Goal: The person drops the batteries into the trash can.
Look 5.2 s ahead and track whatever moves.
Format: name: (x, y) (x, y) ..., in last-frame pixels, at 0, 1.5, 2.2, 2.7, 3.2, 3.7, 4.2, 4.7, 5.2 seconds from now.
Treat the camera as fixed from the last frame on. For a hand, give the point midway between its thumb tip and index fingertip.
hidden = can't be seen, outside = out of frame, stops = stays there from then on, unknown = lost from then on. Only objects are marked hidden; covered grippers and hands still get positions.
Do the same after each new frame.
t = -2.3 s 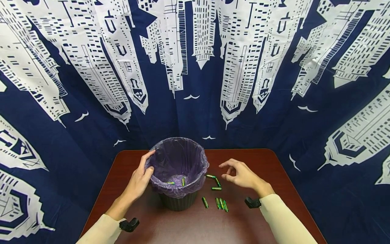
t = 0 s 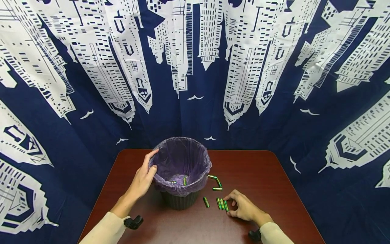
green AA battery: (226, 205) (229, 196) (228, 179) (226, 167) (221, 154) (210, 144) (198, 138) (187, 138) (181, 139)
right hand: (229, 207) (233, 196) (232, 180) (230, 168) (225, 155) (214, 146) (202, 141) (191, 140) (185, 141)

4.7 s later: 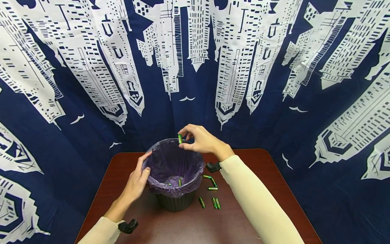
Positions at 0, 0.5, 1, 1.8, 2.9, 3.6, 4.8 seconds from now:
green AA battery: (180, 139) (174, 140) (174, 155) (176, 179) stops
right hand: (184, 141) (178, 142) (177, 143) (182, 145) (203, 150) (214, 161) (222, 195)

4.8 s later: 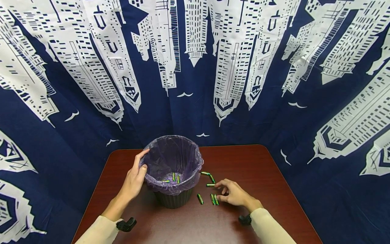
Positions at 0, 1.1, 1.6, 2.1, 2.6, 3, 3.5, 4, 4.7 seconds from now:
green AA battery: (216, 199) (216, 199) (218, 199) (220, 193) (219, 177) (215, 164) (208, 148) (194, 139) (177, 139)
right hand: (220, 192) (219, 200) (221, 200) (223, 195) (222, 178) (218, 165) (211, 150) (198, 140) (179, 140)

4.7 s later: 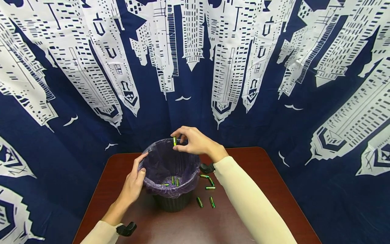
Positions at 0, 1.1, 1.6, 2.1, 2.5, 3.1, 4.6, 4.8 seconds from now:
right hand: (177, 143) (178, 147) (187, 150) (198, 153) (204, 159) (210, 179) (214, 203) (214, 203)

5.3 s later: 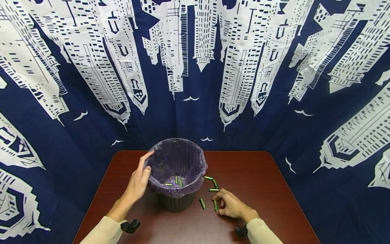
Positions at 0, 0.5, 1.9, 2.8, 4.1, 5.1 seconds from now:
green AA battery: (215, 205) (216, 206) (215, 174) (204, 148) (169, 151) (168, 180)
right hand: (219, 206) (219, 206) (219, 175) (208, 149) (174, 148) (183, 151)

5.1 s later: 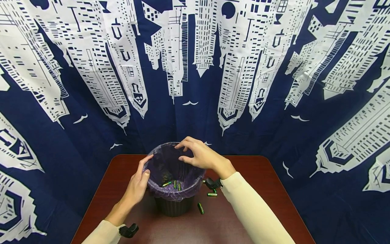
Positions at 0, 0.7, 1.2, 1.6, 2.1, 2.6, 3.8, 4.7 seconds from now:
right hand: (182, 154) (195, 156) (202, 163) (207, 166) (210, 181) (209, 196) (206, 210) (209, 209)

